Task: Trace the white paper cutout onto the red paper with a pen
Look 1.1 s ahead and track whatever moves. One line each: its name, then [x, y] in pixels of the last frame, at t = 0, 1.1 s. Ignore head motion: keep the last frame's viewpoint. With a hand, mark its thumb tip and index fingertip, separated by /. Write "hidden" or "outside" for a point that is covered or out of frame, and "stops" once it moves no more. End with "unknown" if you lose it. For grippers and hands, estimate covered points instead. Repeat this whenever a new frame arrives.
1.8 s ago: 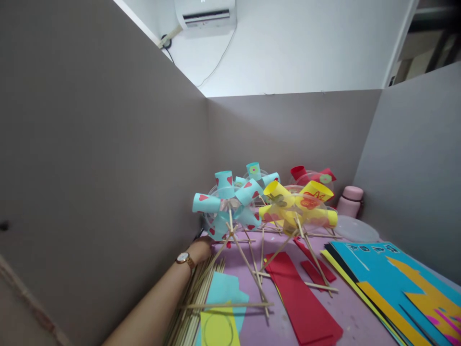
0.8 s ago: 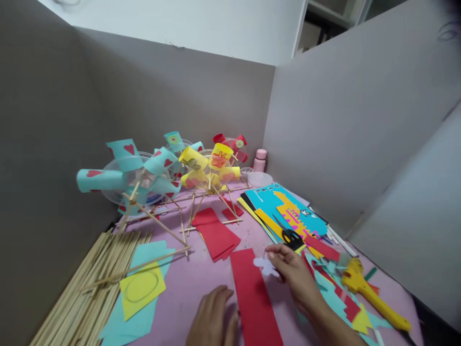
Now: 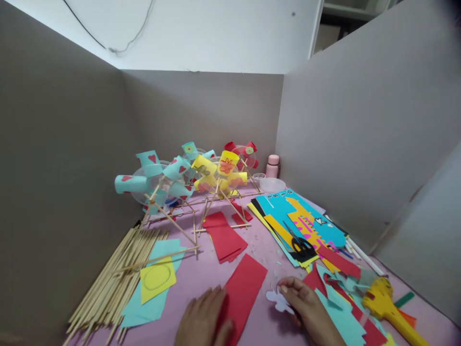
red paper sheet: [241, 293] [226, 276]
left hand: [225, 322]/[230, 293] [242, 330]/[248, 288]

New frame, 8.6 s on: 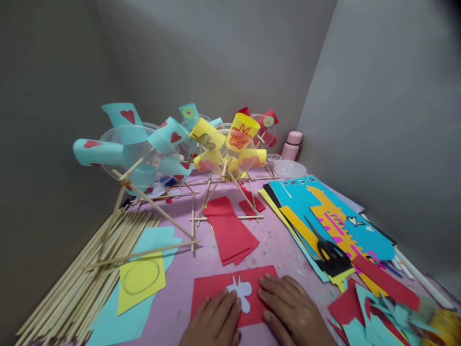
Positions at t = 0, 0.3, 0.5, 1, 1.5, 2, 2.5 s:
right hand: [265, 312]/[257, 294] [253, 333]/[245, 303] stops

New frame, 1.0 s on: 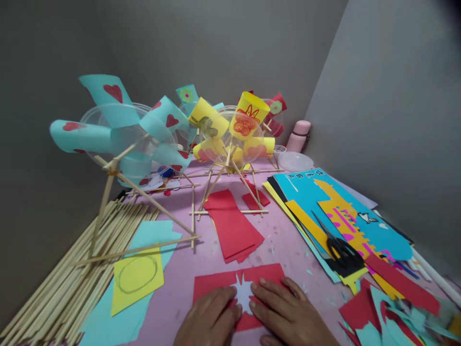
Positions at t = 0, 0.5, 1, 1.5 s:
left hand: [238, 324]/[240, 310] [241, 315]/[243, 292] [230, 307]/[241, 290] [230, 306]/[244, 287]

